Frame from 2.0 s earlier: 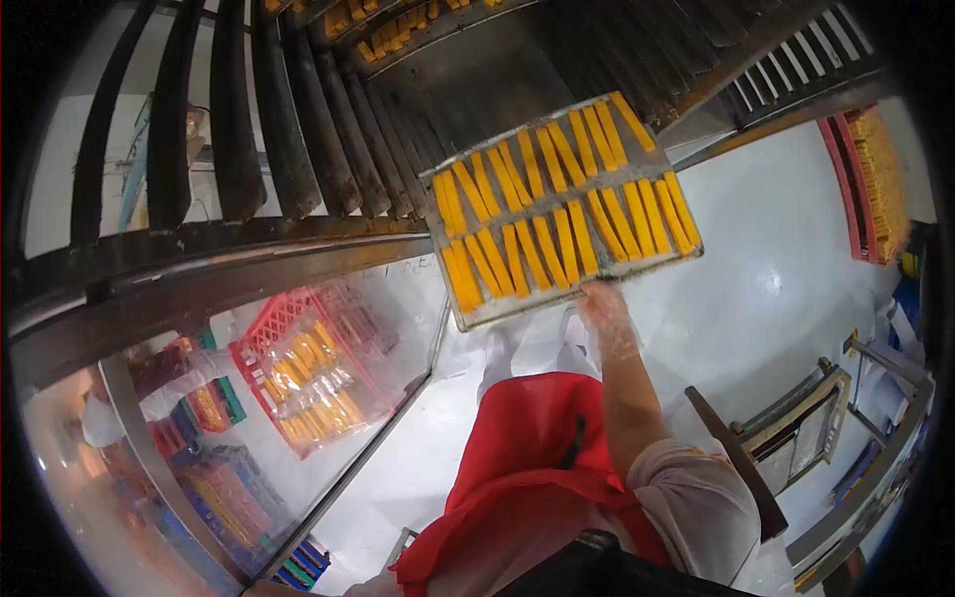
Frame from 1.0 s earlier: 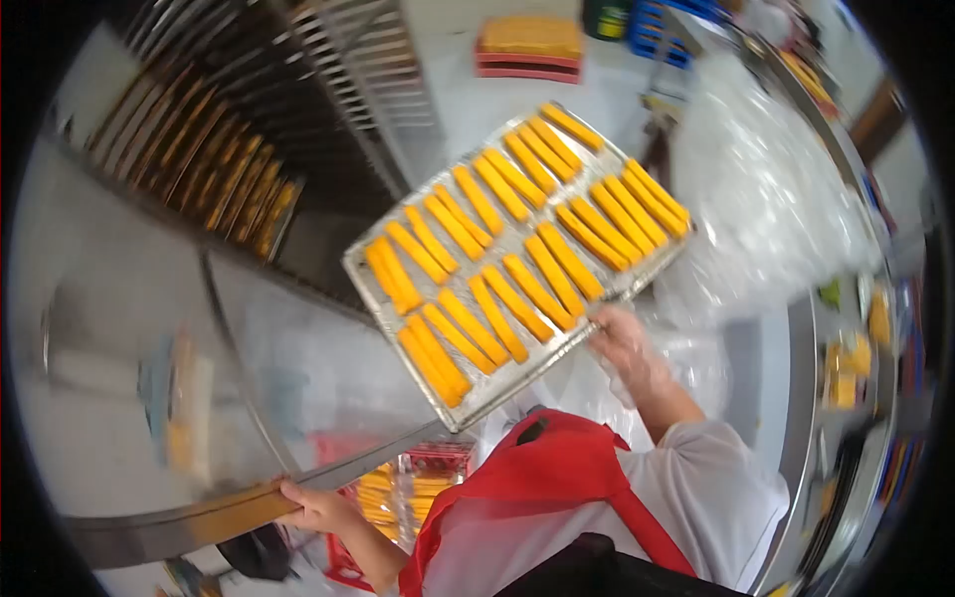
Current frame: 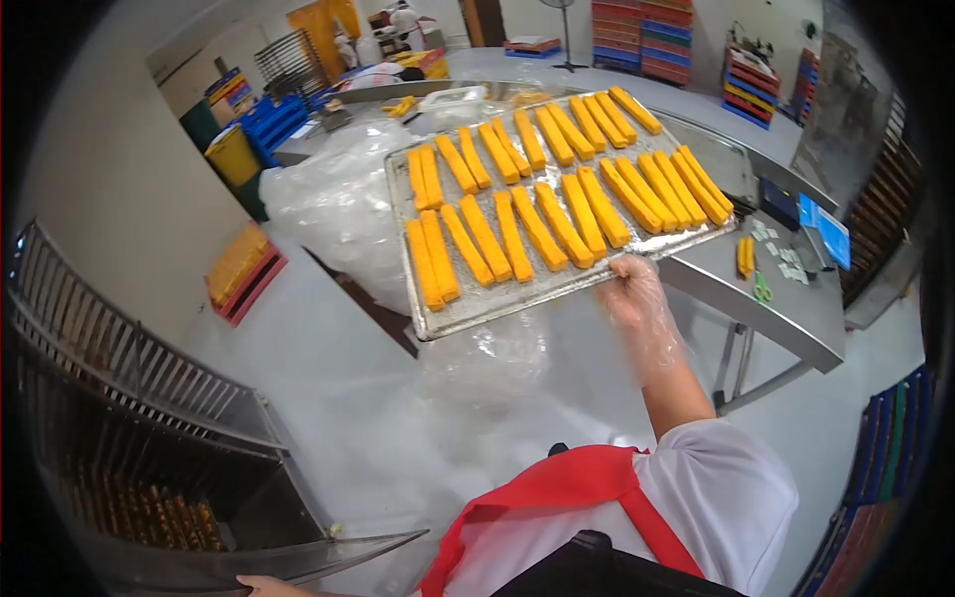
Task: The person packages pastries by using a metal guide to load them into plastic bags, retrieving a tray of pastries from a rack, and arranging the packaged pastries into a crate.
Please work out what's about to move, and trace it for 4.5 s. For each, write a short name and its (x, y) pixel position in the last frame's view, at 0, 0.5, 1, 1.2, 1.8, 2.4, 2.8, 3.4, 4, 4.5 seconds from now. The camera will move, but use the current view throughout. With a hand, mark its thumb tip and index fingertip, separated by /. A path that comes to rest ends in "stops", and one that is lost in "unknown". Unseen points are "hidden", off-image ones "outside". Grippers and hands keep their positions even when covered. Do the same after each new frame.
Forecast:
metal baking tray of pastries: (549, 201) (532, 183) (561, 154) (533, 122) (519, 102) stops
metal-framed glass door: (224, 567) (165, 470) hidden hidden hidden hidden hidden hidden hidden hidden
metal loading guide with handle: (454, 176) (454, 176) (454, 176) (454, 176) (454, 176) (490, 186) (496, 195) (502, 198) (501, 195) (474, 183)
pair of yellow pastry sticks: (703, 184) (676, 190) (667, 184) (618, 150) (609, 138) (514, 192) (508, 199) (513, 201) (516, 198) hidden
yellow pastry stick: hidden hidden hidden hidden (599, 142) (599, 142) (599, 142) (533, 213) (514, 218) (483, 205)
yellow pastry stick: (636, 109) (674, 127) (695, 148) (650, 126) hidden hidden (645, 121) stops
left hand: (238, 573)/outside (253, 377)/(237, 376) (287, 272)/(278, 267) (314, 218)/(309, 212) (392, 178)/(394, 172) (482, 173)/(486, 175) (485, 198)/(492, 182) (493, 202)/(499, 191) (493, 193)/(498, 188) (469, 184)/(469, 181)
right hand: (611, 262)/(601, 231) (568, 259)/(580, 227) (579, 200)/(586, 189) (543, 165)/(545, 164) (601, 152)/(618, 150) (533, 204)/(530, 182) (546, 160)/(551, 139) (554, 212)/(557, 209) (544, 220)/(570, 215) (554, 130)/(585, 127)

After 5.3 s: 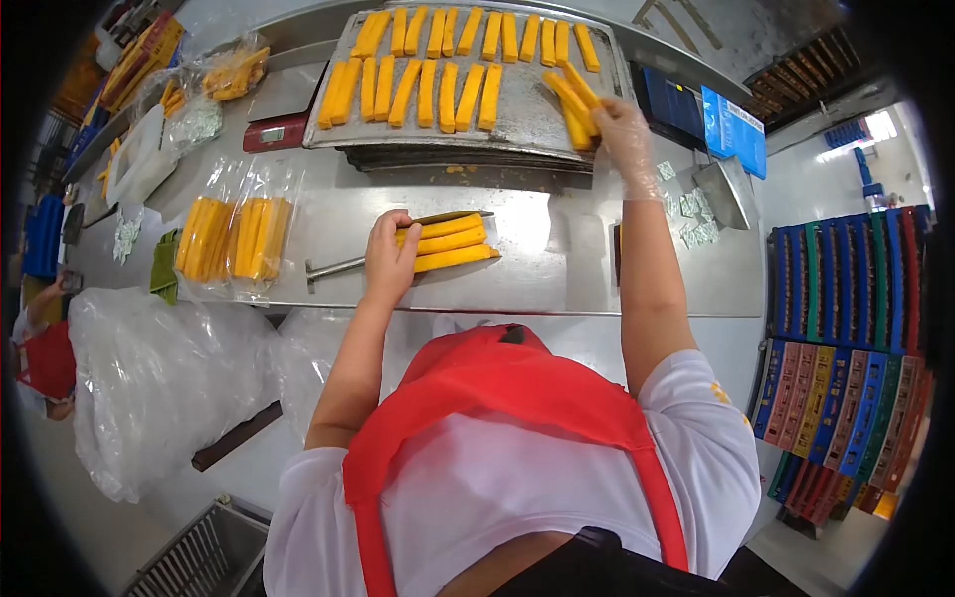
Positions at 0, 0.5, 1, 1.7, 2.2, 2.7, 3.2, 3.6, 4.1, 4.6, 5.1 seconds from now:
metal loading guide with handle: (445, 242) (443, 242) (445, 242) (444, 242) (446, 233) (472, 233) (499, 230) stops
small bunch of yellow pastry sticks: (575, 104) (550, 105) (542, 110) (527, 106) (549, 88) (489, 238) (505, 225) stops
left hand: (416, 228)/(405, 221) (416, 229)/(405, 221) (415, 229)/(404, 219) (415, 228)/(406, 219) (412, 212)/(407, 201) (432, 197)/(444, 184) (453, 191)/(466, 177) (378, 244)/(381, 238) (339, 416)/(336, 413) (349, 373)/(347, 383) (302, 405)/(299, 395)
right hand: (605, 108)/(607, 103) (533, 129)/(536, 118) (550, 114)/(551, 106) (505, 135)/(523, 106) (538, 128)/(564, 105) (520, 268)/(504, 227) (534, 250)/(537, 209) (668, 204)/(671, 199) (681, 187)/(684, 184) (719, 348)/(725, 351) (404, 377)/(411, 375)

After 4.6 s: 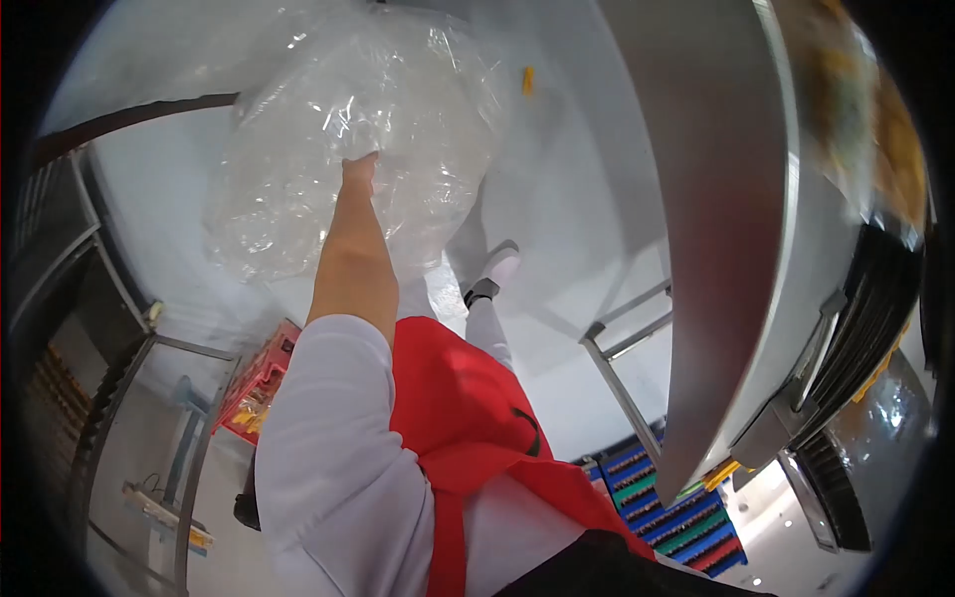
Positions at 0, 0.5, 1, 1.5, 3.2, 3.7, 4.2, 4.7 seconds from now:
clear plastic pastry bag: hidden (337, 161) hidden outside (166, 503) hidden hidden hidden
small white sachet: hidden hidden outside outside (669, 520) (664, 522) (654, 505) (705, 595)
left hand: (373, 156)/(353, 159) (310, 199)/(316, 163) outside outside (109, 537)/(94, 511) unknown
right hand: (655, 526)/(653, 528) (576, 409)/(565, 390) unknown

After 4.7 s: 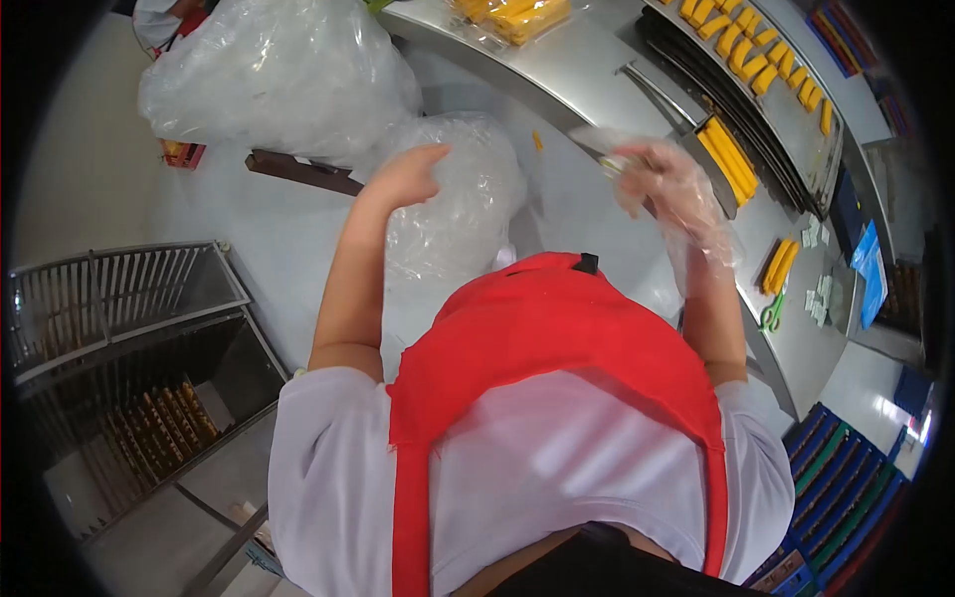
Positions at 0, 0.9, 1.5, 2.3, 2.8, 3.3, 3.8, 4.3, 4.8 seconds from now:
metal loading guide with handle: (722, 164) (722, 172) (736, 219) (678, 137) (683, 151) (736, 202) (729, 197) stops
clear plastic pastry bag: hidden outside (645, 75) (677, 125) (645, 123) (646, 113) outside outside outside
small bunch of yellow pastry sticks: (730, 160) (732, 168) (744, 218) (679, 117) (649, 117) (648, 106) outside outside outside
left hand: (424, 188)/(446, 152) (431, 28)/outside (670, 116)/(701, 111) (716, 185)/(757, 150) (667, 151)/(709, 120) (649, 125)/(695, 95) outside outside outside
right hand: (623, 183)/(611, 160) (706, 114)/(685, 102) (764, 268)/(747, 277) (727, 157)/(713, 153) (714, 160)/(744, 157) (776, 230)/(779, 214) (804, 213)/(800, 215) (810, 108)/(811, 114) (806, 92)/(805, 94)

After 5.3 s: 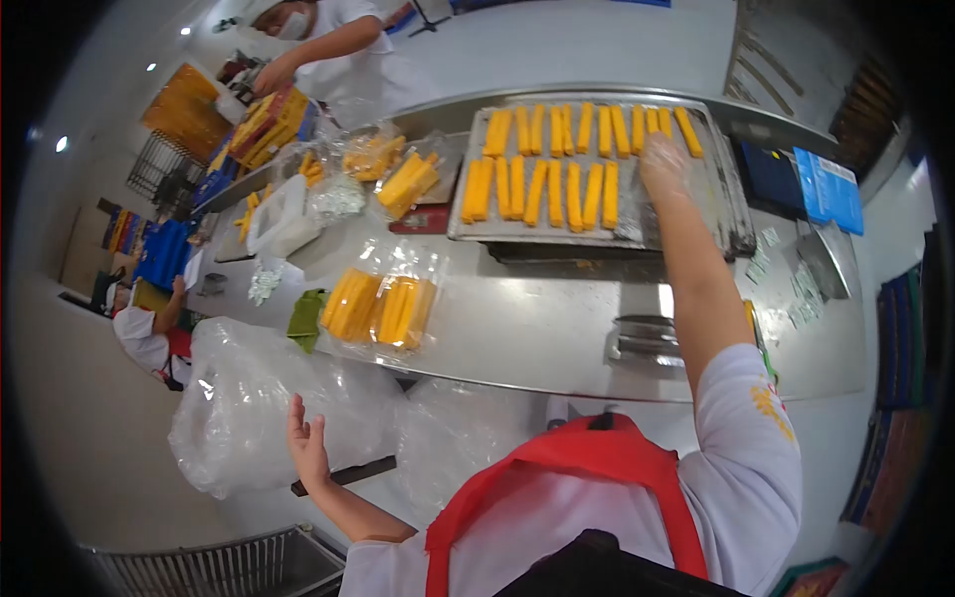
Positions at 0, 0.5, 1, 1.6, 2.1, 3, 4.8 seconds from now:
clear plastic pastry bag: (410, 181) (410, 181) (410, 181) (410, 181) (410, 181) (402, 185) (468, 344)
small bunch of yellow pastry sticks: (407, 184) (407, 184) (407, 184) (407, 184) (407, 184) (399, 189) (465, 348)
yellow pastry stick: (688, 131) (688, 131) (688, 131) (675, 119) (678, 121) (393, 168) (674, 205)
left hand: (319, 419)/(295, 396) (356, 405)/(337, 382) (370, 390)/(355, 369) (369, 397)/(354, 377) (365, 391)/(350, 373) (383, 212)/(364, 176) (449, 377)/(427, 329)
right hand: (650, 146)/(652, 149) (652, 144)/(655, 143) (664, 143)/(677, 147) (674, 133)/(682, 131) (681, 140)/(687, 141) (418, 158)/(416, 144) (708, 218)/(718, 217)

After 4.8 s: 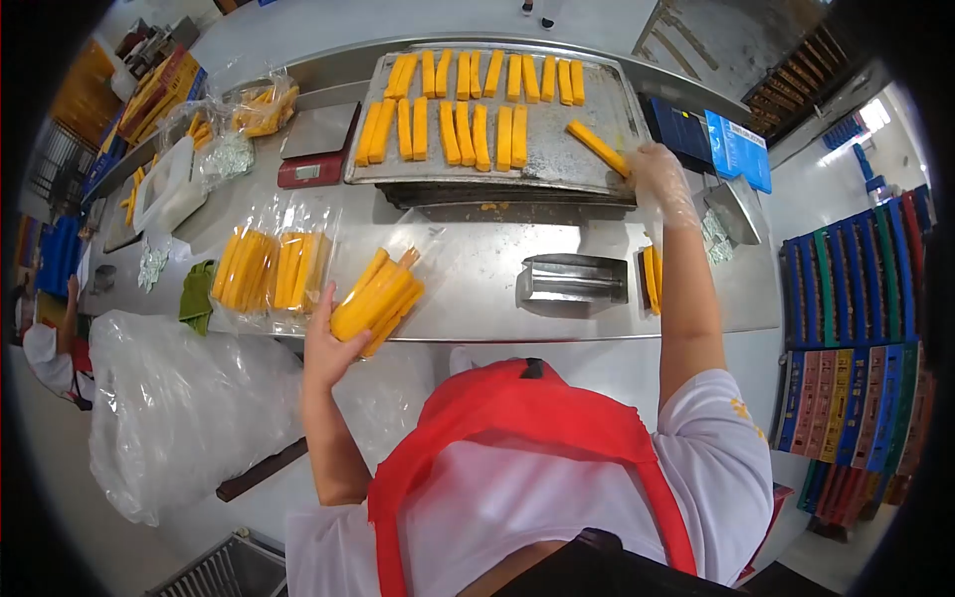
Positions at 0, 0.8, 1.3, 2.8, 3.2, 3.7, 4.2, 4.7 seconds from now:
clear plastic pastry bag: (380, 298) (388, 279) (386, 288) stops
small bunch of yellow pastry sticks: (378, 303) (385, 284) (382, 292) stops
left hand: (366, 337)/(335, 286) (385, 318)/(343, 277) (382, 325)/(338, 286) stops
right hand: (631, 163)/(640, 163) (481, 87)/(489, 83) (469, 95)/(468, 87) (477, 75)/(481, 68) (487, 73)/(489, 70) (488, 72)/(489, 72) (587, 95)/(589, 92) (566, 101)/(569, 93)

